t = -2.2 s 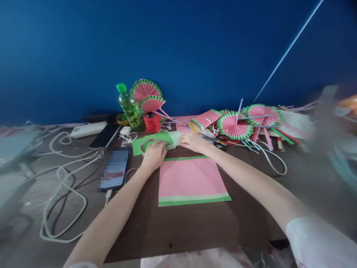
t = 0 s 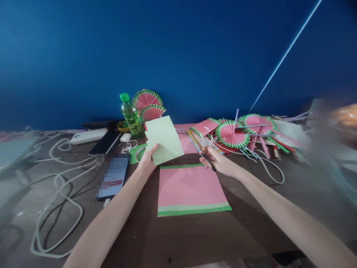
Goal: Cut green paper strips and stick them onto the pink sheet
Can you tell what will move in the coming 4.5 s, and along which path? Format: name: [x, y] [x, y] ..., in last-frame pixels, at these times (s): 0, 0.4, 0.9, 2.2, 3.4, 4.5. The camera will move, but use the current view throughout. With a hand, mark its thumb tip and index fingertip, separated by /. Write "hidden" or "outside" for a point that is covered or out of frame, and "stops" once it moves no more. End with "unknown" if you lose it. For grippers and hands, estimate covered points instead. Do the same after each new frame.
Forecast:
light green paper sheet: [164, 140] [149, 127] [156, 130] [156, 131] [167, 137] [172, 141]
black-handled scissors: [206, 151] [181, 157] [182, 158] [182, 155] [187, 156] [189, 153]
left hand: [158, 145]/[159, 142] [147, 137]/[148, 133] [152, 139]/[153, 135] [151, 139]/[152, 135] [162, 143]/[161, 140] [167, 147]/[166, 144]

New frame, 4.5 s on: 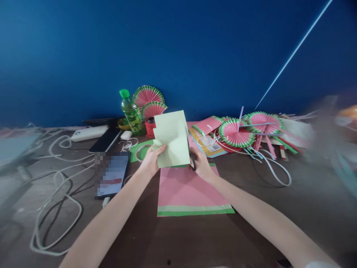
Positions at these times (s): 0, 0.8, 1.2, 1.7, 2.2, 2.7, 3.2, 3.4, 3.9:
light green paper sheet: [172, 139] [175, 143] [176, 143] [181, 150] [176, 146] [162, 143] [178, 137] [174, 141] [174, 141]
black-handled scissors: [190, 153] [193, 151] [194, 152] [198, 147] [196, 147] [223, 134] [229, 139] [230, 140] [234, 141]
long light green paper strip: hidden hidden hidden hidden [194, 136] [195, 148] [195, 148] [195, 148] [194, 152]
left hand: [167, 145]/[166, 142] [170, 148]/[169, 145] [171, 149]/[169, 146] [176, 153]/[174, 151] [171, 150]/[169, 148] [159, 145]/[157, 140] [168, 137]/[170, 124] [169, 135]/[176, 126] [184, 178]/[187, 166]
right hand: [187, 158]/[188, 159] [186, 152]/[190, 155] [189, 154]/[194, 157] [192, 149]/[191, 150] [191, 148]/[192, 152] [223, 140]/[222, 131] [234, 142]/[228, 139] [223, 140]/[217, 139] [196, 148]/[191, 149]

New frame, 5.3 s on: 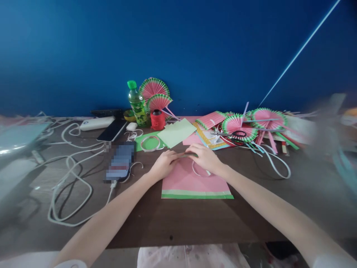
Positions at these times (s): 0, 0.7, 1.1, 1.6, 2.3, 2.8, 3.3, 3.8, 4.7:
light green paper sheet: [177, 133] [177, 133] [177, 133] [174, 134] [183, 132] [188, 125] [172, 140] stops
black-handled scissors: [235, 134] [235, 134] [235, 134] [235, 134] [235, 134] [235, 134] [235, 134] [226, 132] [232, 136]
left hand: [177, 159]/[185, 155] [174, 158]/[184, 156] [172, 162]/[184, 162] [184, 174]/[193, 164] [182, 170]/[188, 161] [179, 162]/[186, 156] [169, 147]/[170, 141] [168, 147]/[167, 137] [168, 147]/[166, 137]
right hand: [189, 155]/[187, 154] [225, 146]/[223, 149] [205, 129]/[202, 130] [187, 131]/[190, 126] [197, 128]/[198, 122] [201, 131]/[199, 124] [192, 145]/[187, 141] [230, 137]/[225, 132] [238, 139]/[231, 135]

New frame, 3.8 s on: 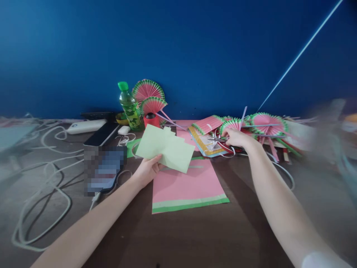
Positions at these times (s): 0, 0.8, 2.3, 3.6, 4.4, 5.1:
light green paper sheet: [165, 148] [165, 148] [164, 148] [164, 149] [165, 151] [168, 159]
black-handled scissors: [224, 138] [230, 142] [214, 145] [197, 149] [201, 150] [214, 153]
left hand: [161, 155]/[160, 143] [160, 155]/[158, 143] [159, 154]/[158, 143] [160, 155]/[160, 144] [160, 155]/[159, 144] [165, 157]/[162, 151]
right hand: [229, 143]/[223, 138] [237, 146]/[230, 141] [211, 150]/[203, 145] [197, 155]/[190, 151] [202, 158]/[194, 154] [218, 159]/[209, 159]

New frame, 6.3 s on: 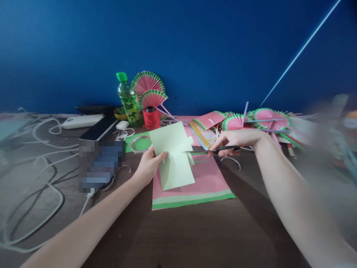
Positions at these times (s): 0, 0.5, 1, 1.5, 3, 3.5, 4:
light green paper sheet: [173, 155] [173, 155] [173, 155] [172, 153] [175, 122] [177, 129] [177, 129]
black-handled scissors: [212, 150] [212, 151] [212, 151] [214, 151] [216, 143] [228, 138] [231, 150]
long light green paper strip: [198, 162] [198, 162] [198, 162] [198, 162] [198, 162] [198, 162] [184, 162]
left hand: [168, 153]/[166, 145] [168, 153]/[167, 147] [168, 153]/[167, 147] [168, 152]/[167, 147] [172, 123]/[173, 114] [183, 149]/[183, 134] [193, 177]/[193, 161]
right hand: [218, 157]/[209, 157] [218, 158]/[209, 158] [218, 158]/[210, 158] [219, 158]/[211, 158] [226, 150]/[213, 144] [233, 144]/[223, 137] [206, 141]/[208, 143]

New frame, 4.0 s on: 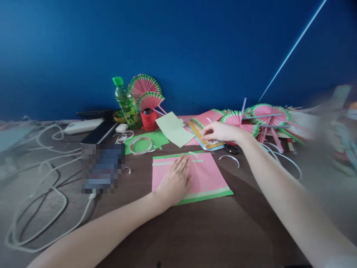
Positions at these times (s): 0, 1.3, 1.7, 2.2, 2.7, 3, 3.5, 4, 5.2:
short light green paper strip: [193, 154] [208, 159] [207, 159] [208, 159] [207, 159] [207, 159] [207, 159] [207, 159] [206, 155]
right hand: [203, 140]/[205, 141] [206, 156]/[208, 156] [206, 159]/[207, 158] [205, 160]/[206, 160] [205, 159]/[206, 158] [205, 160]/[206, 157] [205, 159]/[206, 157] [204, 158]/[206, 157] [186, 136]/[184, 137]

